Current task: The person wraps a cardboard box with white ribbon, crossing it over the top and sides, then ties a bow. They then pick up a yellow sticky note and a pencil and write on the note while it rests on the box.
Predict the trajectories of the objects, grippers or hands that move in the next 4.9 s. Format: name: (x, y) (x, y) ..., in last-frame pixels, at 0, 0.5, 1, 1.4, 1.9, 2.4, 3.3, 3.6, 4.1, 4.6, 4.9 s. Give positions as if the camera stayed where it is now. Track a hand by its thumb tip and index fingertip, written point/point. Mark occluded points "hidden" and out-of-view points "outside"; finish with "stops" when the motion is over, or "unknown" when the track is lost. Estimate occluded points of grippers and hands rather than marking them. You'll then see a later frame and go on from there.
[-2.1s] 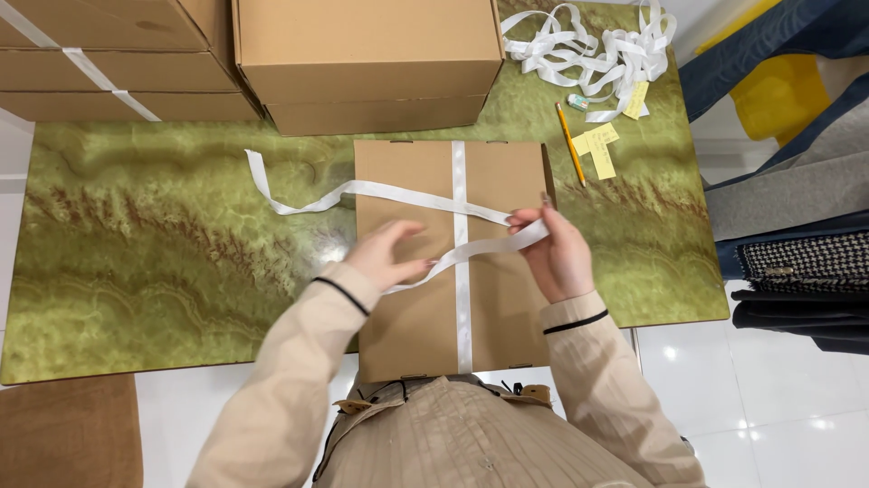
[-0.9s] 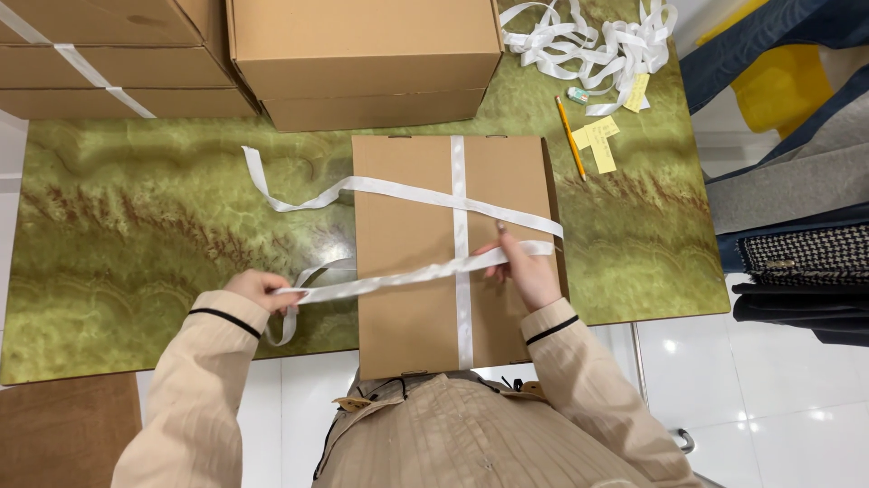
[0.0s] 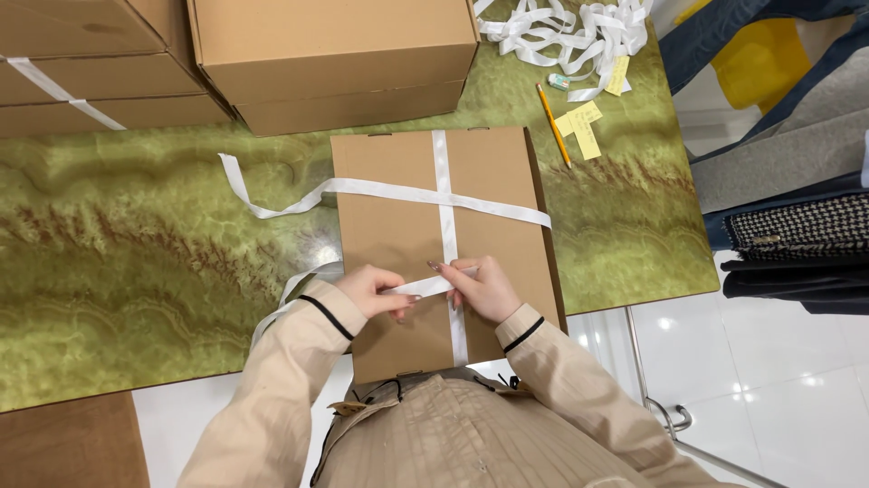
left hand: (412, 301)/(410, 308) (411, 292)/(414, 301) (413, 297)/(416, 304) (414, 298)/(417, 305) (429, 295)/(427, 303) (450, 293)/(455, 296) (468, 289)/(463, 300) (458, 296)/(460, 300) (408, 311)/(410, 315) (365, 306)/(364, 311) (359, 304)/(356, 307)
right hand: (438, 266)/(446, 296) (466, 273)/(474, 269) (449, 297)/(457, 292) (447, 296)/(458, 298) (455, 295)/(460, 296) (460, 298)/(457, 300) (474, 283)/(472, 291) (489, 281)/(487, 283) (566, 281)/(565, 284) (619, 273)/(621, 277) (642, 272)/(645, 278)

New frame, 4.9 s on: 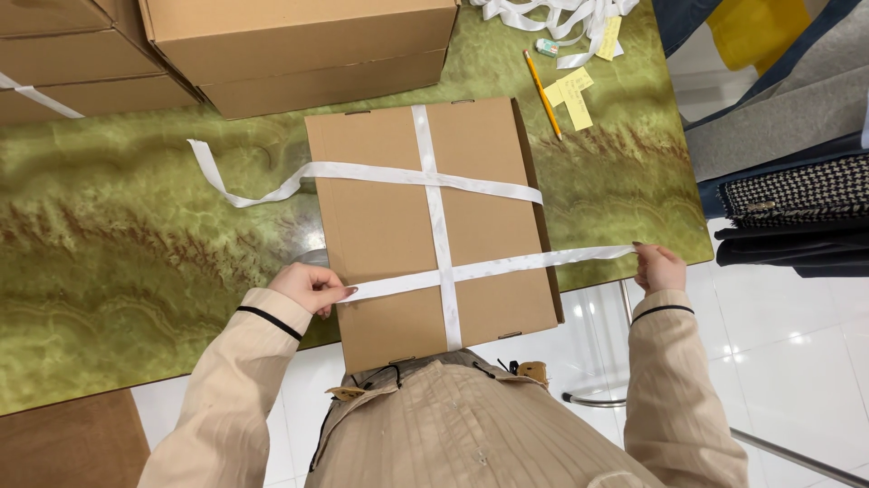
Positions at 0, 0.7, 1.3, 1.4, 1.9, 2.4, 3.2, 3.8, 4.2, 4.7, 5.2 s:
left hand: (348, 293)/(345, 297) (362, 287)/(359, 294) (351, 283)/(300, 248) (354, 288)/(302, 259) (358, 282)/(306, 255) (356, 283)/(302, 254) (358, 284)/(309, 253) (361, 272)/(311, 251) (362, 267)/(317, 253) (365, 270)/(320, 262) (364, 268)/(325, 265)
right hand: (637, 246)/(640, 252) (620, 221)/(641, 209) (506, 246)/(563, 213) (508, 248)/(554, 219) (529, 250)/(551, 228) (544, 257)/(550, 262) (551, 266)/(554, 263) (562, 250)/(564, 250) (556, 242)/(557, 240) (556, 232)/(559, 231) (555, 229)/(559, 228)

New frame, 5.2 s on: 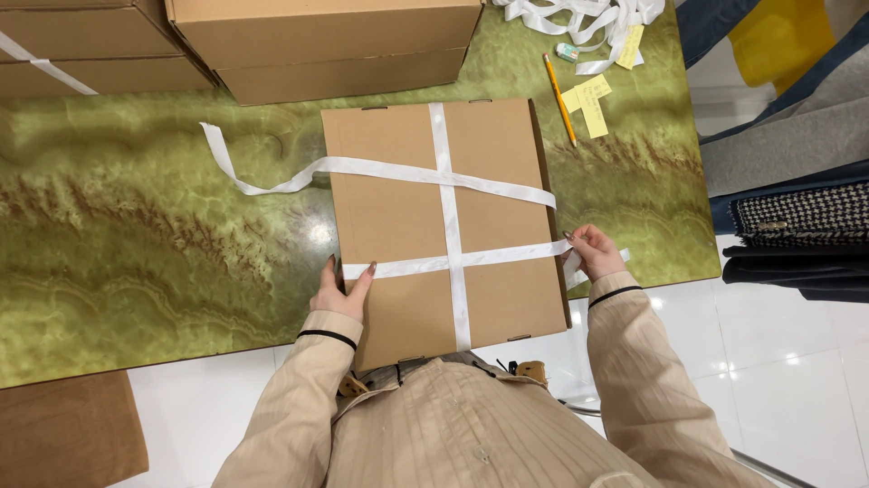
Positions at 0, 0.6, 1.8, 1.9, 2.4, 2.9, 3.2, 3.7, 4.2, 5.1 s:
long white ribbon: (449, 221) (450, 223) (448, 218) (448, 218) (450, 214) (440, 201) (442, 202) (447, 208) (447, 214) (448, 218)
left hand: (376, 264)/(336, 259) (371, 262)/(331, 258) (309, 189)/(289, 159) (315, 183)/(302, 147) (330, 193)/(323, 191) (331, 192)/(324, 211) (349, 199)/(341, 215) (362, 198)/(358, 210) (450, 184)/(443, 198) (452, 179)/(448, 188)
right hand: (568, 237)/(571, 236) (570, 233)/(573, 235) (485, 173)/(486, 157) (457, 177)/(456, 159) (425, 185)/(430, 179) (456, 160)/(451, 154) (530, 135)/(529, 129) (625, 124)/(629, 113) (621, 117)/(639, 94) (471, 174)/(468, 177)

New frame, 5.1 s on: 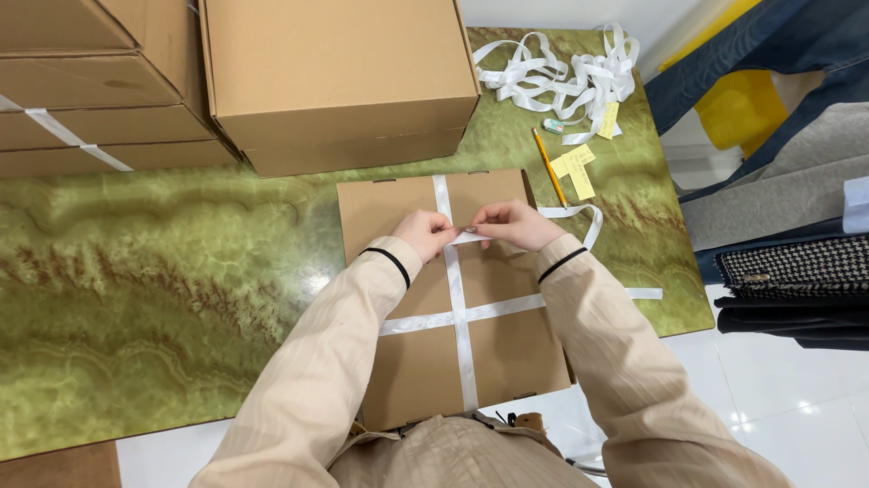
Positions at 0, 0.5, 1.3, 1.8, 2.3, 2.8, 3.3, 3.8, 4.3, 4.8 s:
left hand: (456, 235)/(453, 243) (446, 241)/(435, 244) (459, 251)/(444, 255) (452, 253)/(445, 256) (453, 255)/(450, 258) (457, 253)/(447, 255) (454, 253)/(448, 258) (440, 228)/(435, 232) (422, 231)/(421, 234) (334, 230)/(333, 230)
right hand: (474, 231)/(471, 234) (494, 224)/(491, 224) (492, 227)/(489, 228) (489, 227)/(487, 228) (484, 228)/(482, 228) (466, 228)/(462, 230) (441, 224)/(443, 235) (447, 224)/(445, 229) (448, 224)/(447, 225) (478, 229)/(469, 216)

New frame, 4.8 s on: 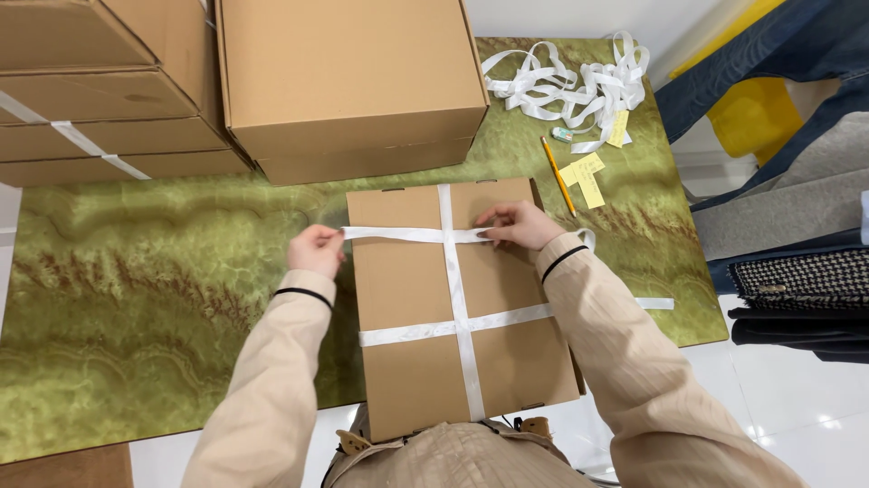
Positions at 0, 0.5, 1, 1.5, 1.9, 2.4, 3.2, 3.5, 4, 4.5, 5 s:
left hand: (343, 236)/(342, 236) (263, 254)/(260, 256) (191, 266)/(188, 271) (131, 290)/(130, 296) (169, 302)/(144, 306) (338, 281)/(334, 261) (344, 282)/(339, 279) (334, 256)/(329, 262) (329, 249)/(324, 263) (328, 255)/(324, 266) (330, 261)/(325, 269)
right hand: (486, 236)/(477, 223) (488, 232)/(478, 221) (470, 230)/(464, 220) (498, 209)/(495, 208) (559, 220)/(558, 216) (527, 262)/(528, 241) (513, 242)/(518, 235) (521, 242)/(521, 230) (541, 243)/(544, 233) (520, 247)/(521, 235) (482, 254)/(481, 247)

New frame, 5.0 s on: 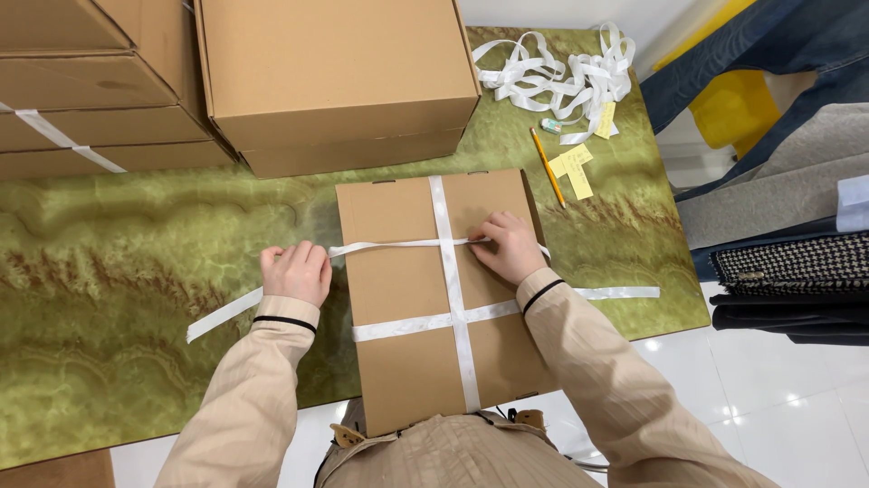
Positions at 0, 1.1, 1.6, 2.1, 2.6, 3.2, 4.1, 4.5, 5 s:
left hand: (322, 258)/(318, 266) (317, 271)/(314, 277) (320, 278)/(316, 280) (320, 278)/(316, 278) (320, 278)/(316, 278) (324, 271)/(321, 272) (326, 265)/(325, 271) (317, 272)/(315, 275) (309, 278)/(305, 281)
right hand: (476, 248)/(475, 241) (492, 261)/(494, 256) (565, 264)/(562, 248) (556, 267)/(556, 251) (548, 265)/(550, 253) (548, 255)/(560, 256) (549, 233)/(555, 236) (538, 231)/(547, 232) (529, 220)/(534, 208)

